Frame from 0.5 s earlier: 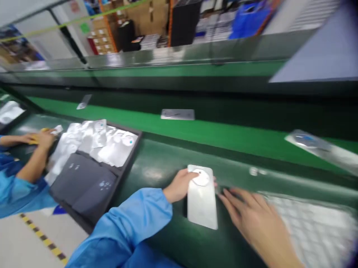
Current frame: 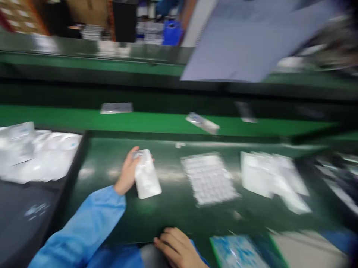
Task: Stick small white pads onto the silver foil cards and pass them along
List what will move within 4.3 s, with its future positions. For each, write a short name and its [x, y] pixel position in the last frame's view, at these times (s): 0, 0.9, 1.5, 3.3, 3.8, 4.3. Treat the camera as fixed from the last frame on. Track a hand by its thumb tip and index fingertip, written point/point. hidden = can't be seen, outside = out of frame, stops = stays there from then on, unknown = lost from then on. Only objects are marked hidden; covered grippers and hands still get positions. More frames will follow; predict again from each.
silver foil card: [147, 174] [150, 183] [153, 183] hidden hidden [96, 104]
silver foil card: [202, 124] [202, 124] [202, 124] hidden hidden [159, 175]
left hand: [145, 158]/[139, 148] [159, 174]/[163, 172] [159, 175]/[147, 148] unknown

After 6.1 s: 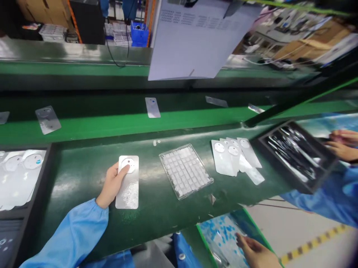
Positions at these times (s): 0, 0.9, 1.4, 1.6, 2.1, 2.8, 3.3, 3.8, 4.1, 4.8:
silver foil card: [128, 182] [163, 198] [211, 164] [223, 157] stops
silver foil card: [152, 107] [152, 107] [152, 107] [150, 111] [146, 121] [122, 179] [121, 182] [127, 179] [131, 178] [126, 180]
left hand: [132, 166]/[132, 163] [181, 180]/[163, 162] [165, 130]/[156, 117] unknown
right hand: [234, 233]/[235, 240] [254, 231]/[251, 226] [228, 166]/[223, 163] [239, 147]/[242, 149] [166, 149]/[163, 144] [138, 169]/[130, 166] [134, 168]/[131, 171] [233, 204]/[237, 204] [213, 184]/[208, 179] [155, 123]/[157, 123]

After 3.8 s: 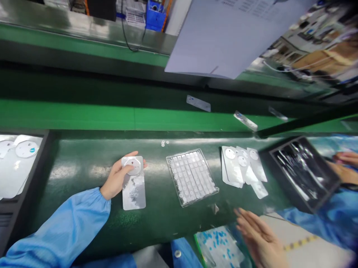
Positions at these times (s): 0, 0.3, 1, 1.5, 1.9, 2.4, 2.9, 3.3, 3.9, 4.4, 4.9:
silver foil card: [133, 182] [138, 182] [132, 184] [129, 186] [137, 192] [141, 194] [141, 194] [141, 194] [141, 190] [138, 193] [136, 189]
small white pad: [168, 142] [168, 142] [168, 142] [144, 160] [145, 164] [142, 167] [146, 166] [144, 167] [150, 171] [147, 172] [143, 171]
left hand: [136, 166]/[136, 153] [141, 167]/[137, 151] [138, 168]/[136, 152] [137, 169]/[133, 157] [138, 168]/[142, 168] [141, 170]/[143, 169] [143, 174]/[143, 166] [141, 172]/[142, 166] [142, 175]/[143, 160] [142, 176]/[144, 160] [140, 172]/[141, 157]
right hand: [239, 218]/[242, 218] [223, 195]/[216, 189] [167, 121]/[168, 120] [144, 170]/[142, 164] [147, 168]/[141, 167] [145, 172]/[137, 168] [142, 167]/[142, 171] [140, 168]/[141, 173] [148, 171]/[147, 176] [147, 173]/[146, 177] [139, 170]/[147, 171]

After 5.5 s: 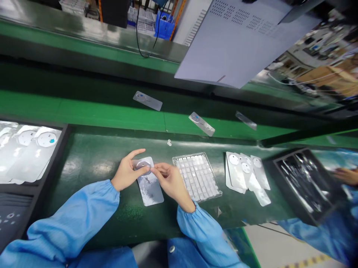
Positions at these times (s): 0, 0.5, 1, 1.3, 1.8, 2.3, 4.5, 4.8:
silver foil card: [149, 182] [70, 102] stops
silver foil card: [148, 100] [148, 100] [137, 96] [147, 171] [136, 178] [139, 182] [233, 169] [233, 169]
silver foil card: [201, 124] [201, 124] [201, 124] [201, 124] [201, 124] [201, 124] [148, 119] [131, 183]
left hand: [153, 170]/[146, 151] [121, 98]/[103, 80] [134, 89]/[129, 85] [151, 163]/[145, 158] [147, 168]/[145, 159] [148, 169]/[148, 170] [152, 111]/[147, 111] [141, 170]/[142, 160]
right hand: [151, 168]/[150, 168] [153, 193]/[146, 195] [155, 192]/[147, 192] unknown

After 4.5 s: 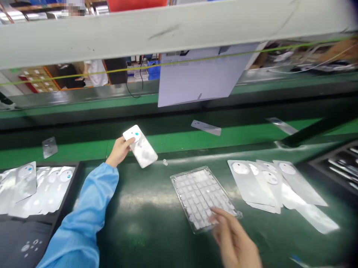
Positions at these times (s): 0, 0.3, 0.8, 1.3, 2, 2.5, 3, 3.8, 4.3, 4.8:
silver foil card: [140, 146] [135, 210] [143, 217] [143, 215] [236, 185] [250, 179] stops
silver foil card: [206, 127] [206, 127] [206, 127] [206, 127] [206, 127] [175, 149] [143, 171] [157, 213] [154, 211] [140, 204]
left hand: [138, 140]/[138, 140] [135, 192]/[138, 183] [135, 193]/[141, 184] [133, 189]/[139, 180] [226, 158]/[223, 154] unknown

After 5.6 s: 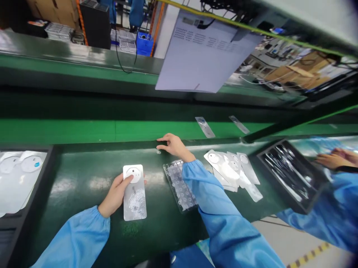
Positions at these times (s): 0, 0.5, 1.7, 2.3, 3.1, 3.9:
small white pad: [158, 150] [147, 166] [142, 180] [140, 181] hidden hidden
left hand: [136, 175]/[139, 172] [134, 176]/[133, 168] [141, 185]/[141, 178] [140, 186]/[124, 161] [141, 187]/[127, 163] unknown
right hand: [155, 146]/[156, 140] [151, 163]/[146, 164] [142, 179]/[142, 184] [140, 179]/[141, 184] [136, 181]/[147, 179] [149, 201]/[143, 202]

